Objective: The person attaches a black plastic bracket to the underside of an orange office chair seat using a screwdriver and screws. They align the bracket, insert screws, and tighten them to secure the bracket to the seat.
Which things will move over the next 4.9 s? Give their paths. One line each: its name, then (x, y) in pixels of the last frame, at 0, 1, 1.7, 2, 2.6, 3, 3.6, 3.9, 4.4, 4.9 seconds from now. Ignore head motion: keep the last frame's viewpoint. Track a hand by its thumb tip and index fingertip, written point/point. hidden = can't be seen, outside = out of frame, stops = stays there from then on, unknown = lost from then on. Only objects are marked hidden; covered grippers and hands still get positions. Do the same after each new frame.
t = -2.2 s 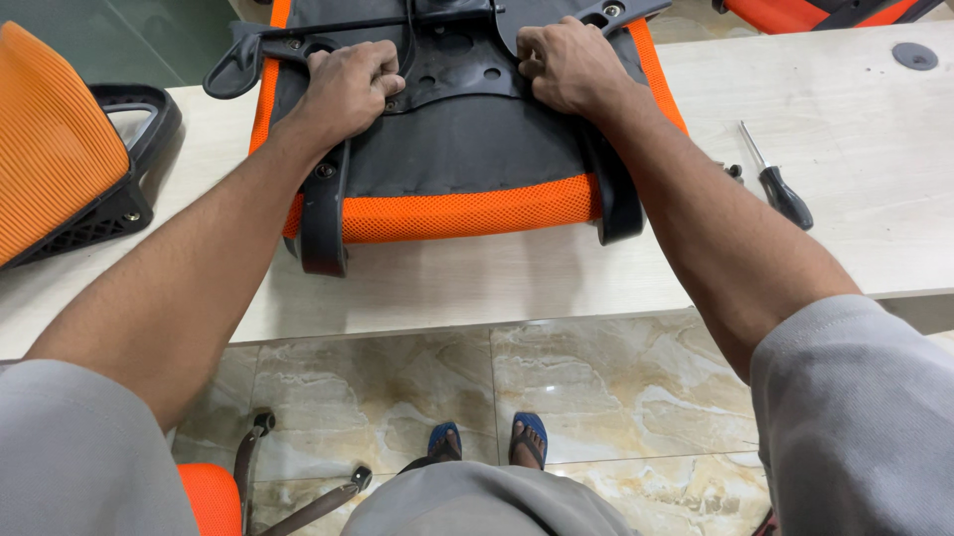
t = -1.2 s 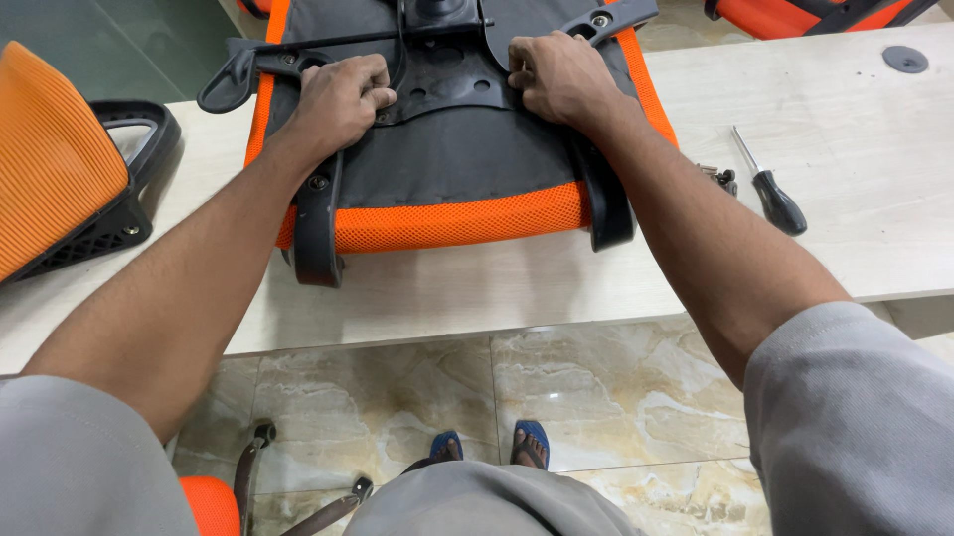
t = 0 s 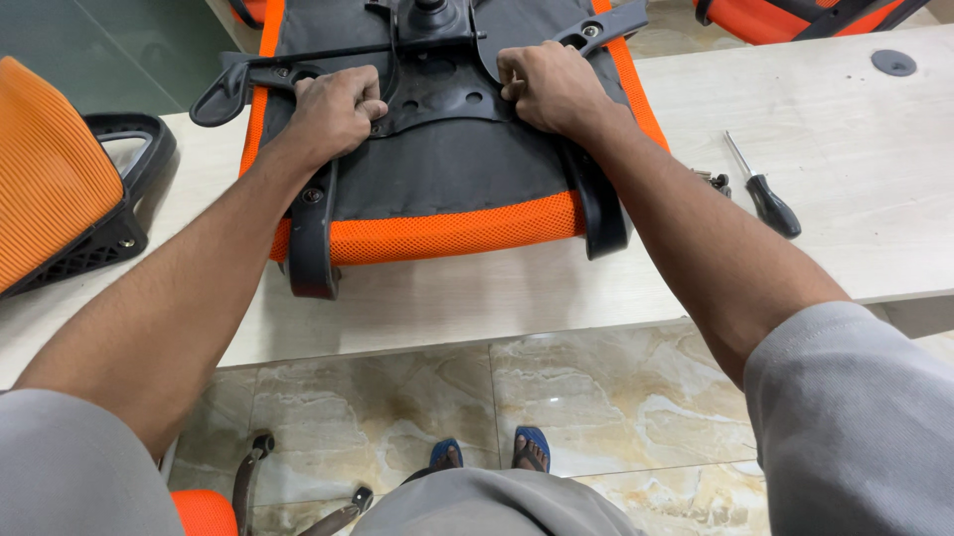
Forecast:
left hand: (383, 106)/(369, 112) (386, 106)/(372, 113) (386, 107)/(371, 115) (387, 108)/(372, 115) (360, 94)/(353, 103) (377, 108)/(368, 111) (381, 116)/(370, 117) (383, 113)/(374, 109) (385, 112)/(373, 108) (377, 107)/(365, 105)
right hand: (519, 94)/(513, 89) (523, 91)/(515, 85) (517, 88)/(514, 87) (516, 90)/(514, 88) (532, 53)/(530, 64) (518, 80)/(526, 78) (516, 95)/(527, 92) (515, 96)/(526, 89) (515, 99)/(525, 91) (530, 101)/(522, 91)

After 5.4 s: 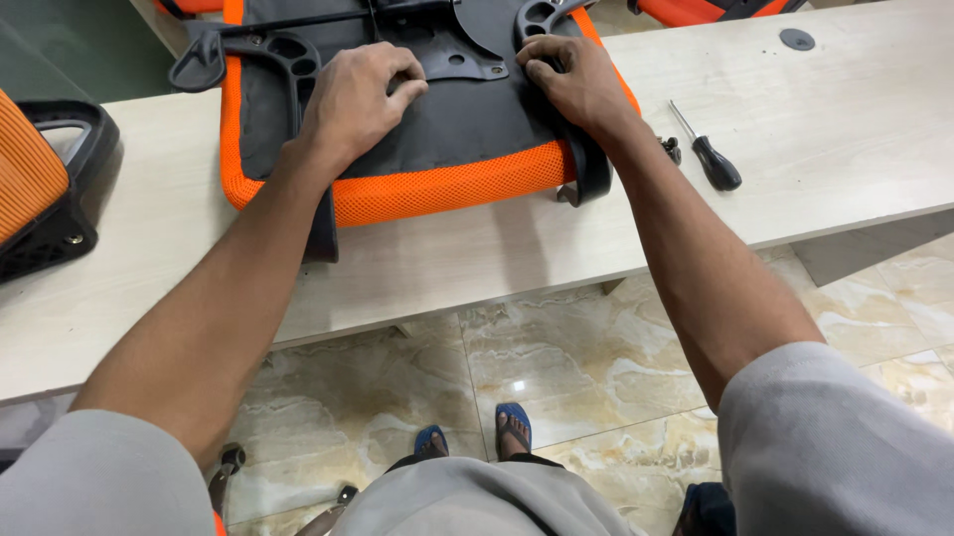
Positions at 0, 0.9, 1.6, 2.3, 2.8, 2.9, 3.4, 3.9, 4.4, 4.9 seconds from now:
small dark metal screw: hidden hidden (676, 158) (684, 111) (607, 7) (570, 10) (485, 31) (468, 48) stops
small dark metal screw: (529, 60) (705, 167) hidden hidden hidden hidden hidden hidden hidden hidden
left hand: (420, 84)/(417, 79) (732, 143)/(728, 139) (664, 214)/(653, 208) (726, 130)/(724, 125) (598, 28)/(596, 9) (564, 26)/(560, 16) (453, 46)/(454, 32) (437, 52)/(440, 48) stops
right hand: (530, 66)/(522, 58) (704, 161)/(694, 159) (681, 167)/(680, 152) (683, 118)/(675, 106) (624, 8)/outside (583, 7)/outside (486, 47)/(482, 16) (478, 60)/(476, 37) (470, 63)/(475, 48) (468, 52)/(474, 44)

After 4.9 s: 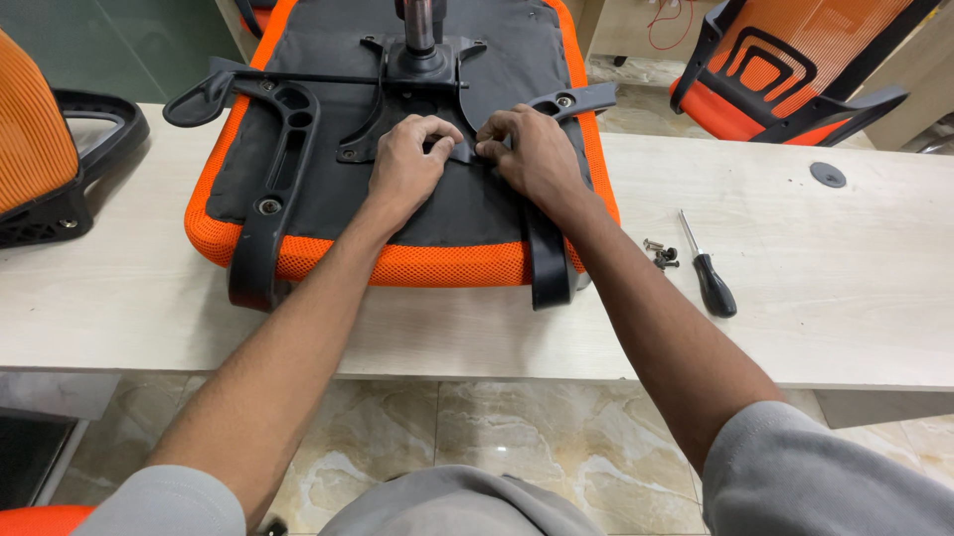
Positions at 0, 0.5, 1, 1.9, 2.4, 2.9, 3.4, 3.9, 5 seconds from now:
right hand: (479, 149)/(487, 141) (477, 140)/(499, 139) (468, 171)/(491, 147) (482, 146)/(493, 146) (491, 149)/(488, 146) (479, 147)/(501, 142) (462, 174)/(495, 155) stops

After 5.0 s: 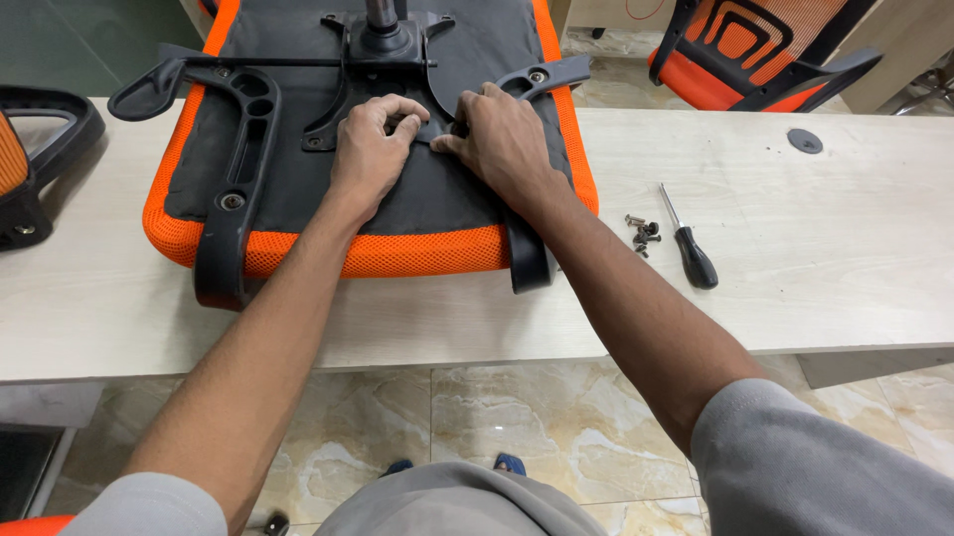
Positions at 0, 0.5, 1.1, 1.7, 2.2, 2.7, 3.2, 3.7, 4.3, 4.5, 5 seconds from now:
right hand: (439, 148)/(463, 123) (445, 154)/(472, 127) (439, 155)/(461, 120) (456, 133)/(463, 121) (450, 127)/(467, 113) (466, 129)/(456, 120) (456, 127)/(465, 114) (444, 121)/(475, 127) (450, 149)/(453, 127) (444, 149)/(459, 122) (458, 131)/(461, 124)

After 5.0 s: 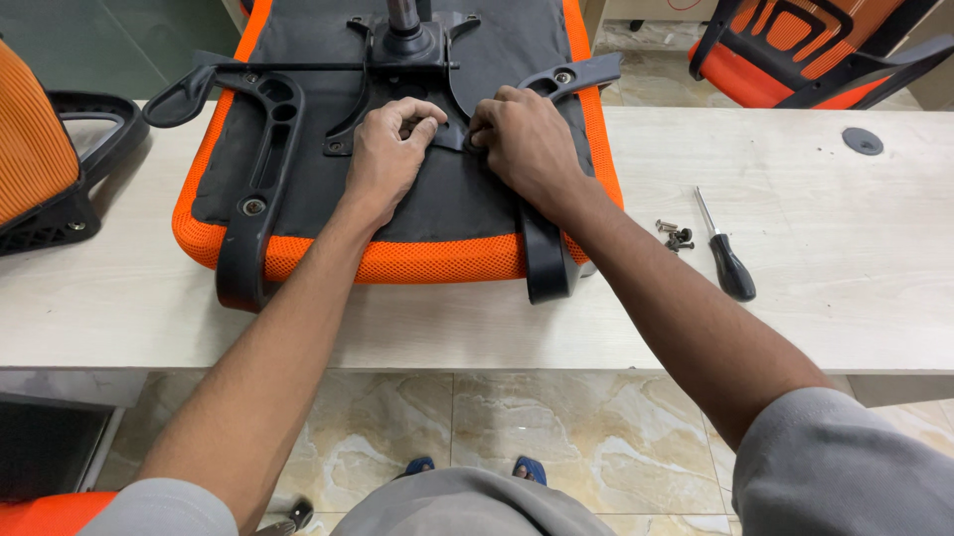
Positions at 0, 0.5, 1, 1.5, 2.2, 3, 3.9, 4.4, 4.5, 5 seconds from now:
right hand: (475, 136)/(478, 129) (457, 129)/(485, 128) (469, 139)/(477, 127) (471, 134)/(473, 117) (473, 134)/(485, 130) (475, 138)/(482, 125) (462, 141)/(492, 126) (468, 137)/(478, 123) (462, 136)/(477, 117) (453, 139)/(485, 115)

